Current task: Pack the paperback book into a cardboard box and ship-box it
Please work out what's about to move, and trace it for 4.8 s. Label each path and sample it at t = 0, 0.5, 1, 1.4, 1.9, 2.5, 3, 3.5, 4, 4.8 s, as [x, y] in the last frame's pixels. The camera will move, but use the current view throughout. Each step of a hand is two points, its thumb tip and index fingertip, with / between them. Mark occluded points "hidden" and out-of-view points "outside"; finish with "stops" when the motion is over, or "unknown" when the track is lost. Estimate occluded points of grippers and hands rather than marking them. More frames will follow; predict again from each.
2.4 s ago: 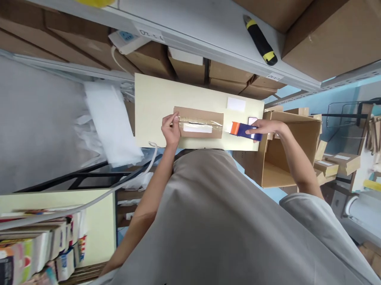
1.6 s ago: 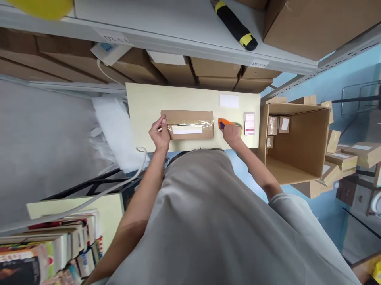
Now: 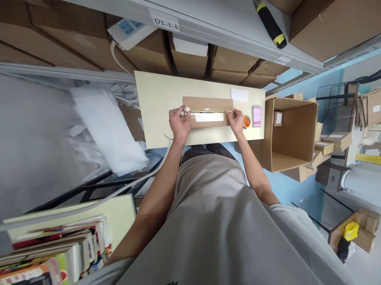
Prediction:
small brown cardboard box: [208, 112] [198, 104] [193, 106] [192, 102] stops
orange and blue tape dispenser: [245, 121] [245, 121] [241, 117] [240, 116] [243, 120] [245, 128] [247, 130] [243, 134] [237, 141] [238, 124]
left hand: [189, 112]/[184, 105] [182, 122]/[175, 114] [199, 131]/[187, 126] [210, 122]/[196, 117] [241, 129]/[236, 128] [235, 127]/[229, 119] [237, 134]/[237, 130] [231, 136]/[232, 132] [228, 139]/[225, 137] [203, 122]/[202, 124]
right hand: [226, 109]/[229, 110] [217, 122]/[219, 120] [238, 126]/[240, 121] [236, 122]/[236, 121] [240, 123]/[235, 125] [239, 134]/[235, 129] [243, 136]/[241, 134] [242, 140]/[242, 138] [238, 145]/[242, 142] [237, 128]/[241, 126]

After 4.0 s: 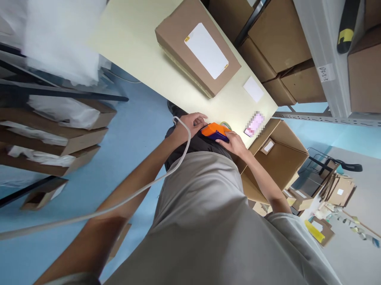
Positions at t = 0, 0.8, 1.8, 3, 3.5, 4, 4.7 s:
small brown cardboard box: [198, 48] [198, 48] hidden [203, 59] [193, 67] [192, 67] [191, 64]
orange and blue tape dispenser: [216, 132] [231, 120] [223, 124] [245, 105] [213, 108] [229, 113] [246, 118]
left hand: [208, 123]/[207, 121] [194, 83]/[191, 87] unknown
right hand: [214, 141]/[222, 142] [227, 126]/[232, 127] [215, 130]/[219, 131] [230, 109]/[234, 107] [197, 113]/[194, 111] unknown

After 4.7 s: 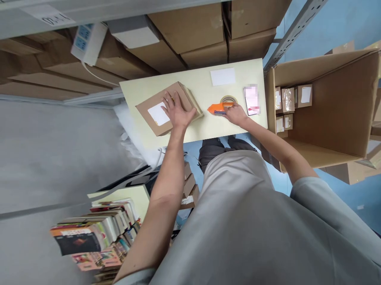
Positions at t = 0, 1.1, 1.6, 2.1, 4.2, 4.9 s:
small brown cardboard box: [169, 108] [168, 116] [170, 116] [171, 115] [159, 113] [153, 107]
orange and blue tape dispenser: [222, 107] [212, 130] [218, 103] [216, 92] [219, 102] [219, 102]
left hand: [196, 111]/[178, 90] [204, 124]/[196, 110] unknown
right hand: [223, 114]/[226, 108] [219, 132]/[215, 129] [220, 110]/[223, 104] [211, 95]/[214, 94] unknown

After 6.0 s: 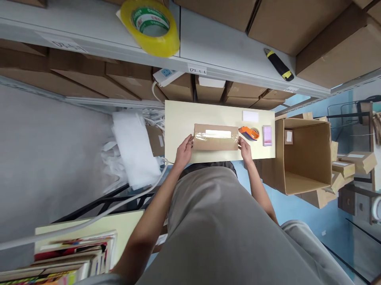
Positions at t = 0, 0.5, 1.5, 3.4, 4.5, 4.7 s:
orange and blue tape dispenser: [249, 133] [249, 133] [250, 126] [236, 45] stops
white shipping label: [251, 116] [251, 116] [251, 116] [247, 116] [239, 112] [237, 113]
left hand: [192, 142]/[192, 134] [198, 145]/[198, 140] [248, 136]/[244, 133] [240, 122]/[240, 122] [237, 103]/[233, 111] [238, 105]/[234, 111]
right hand: [239, 139]/[236, 136] [231, 146]/[230, 142] [250, 133]/[248, 131] [252, 121]/[251, 120] [242, 120]/[241, 111] [241, 122]/[238, 112]

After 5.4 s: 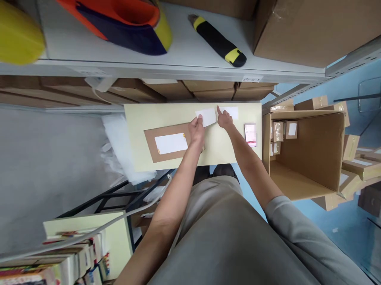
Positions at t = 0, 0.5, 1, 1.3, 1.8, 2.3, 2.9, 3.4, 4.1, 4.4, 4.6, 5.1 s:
white shipping label: [206, 117] [182, 155] [137, 164] [127, 170] [81, 209] [77, 220] [61, 224] [104, 177] [37, 198] [36, 188] [85, 173] [154, 177]
white label backing paper: hidden hidden hidden hidden hidden hidden hidden [124, 184] [83, 150] hidden hidden hidden
left hand: [202, 111]/[204, 119] [168, 146]/[172, 154] [146, 160]/[160, 156] [143, 163]/[136, 148] [108, 194]/[123, 178] [89, 209]/[133, 181] [78, 217]/[127, 189] [104, 164]/[117, 165] [47, 197]/[68, 189] [66, 194]/[80, 184] [88, 187]/[103, 178] [152, 181]/[157, 172]
right hand: [219, 117]/[219, 104] [197, 152]/[203, 154] [161, 168]/[178, 165] [144, 175]/[165, 172] [115, 195]/[129, 185] [114, 203]/[131, 195] [101, 202]/[122, 191] [127, 194]/[142, 191] [68, 141]/[83, 143] [71, 134]/[87, 136] [91, 137]/[113, 144] [168, 161]/[178, 149]

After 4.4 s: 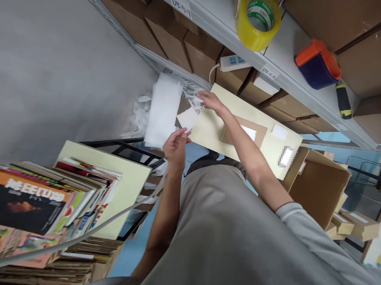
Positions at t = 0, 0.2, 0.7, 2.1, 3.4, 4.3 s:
white shipping label: [188, 120] [210, 126] [244, 153] [239, 151] [242, 133] [242, 134]
left hand: [187, 132]/[186, 129] [206, 136]/[206, 134] [237, 154]/[236, 149] [232, 145]/[227, 143] [234, 126]/[232, 127] [233, 127]/[231, 127]
right hand: [196, 91]/[199, 97] [214, 102]/[212, 112] [253, 146]/[253, 140] [250, 153]/[254, 147] [253, 133]/[256, 132] [251, 133]/[256, 132]

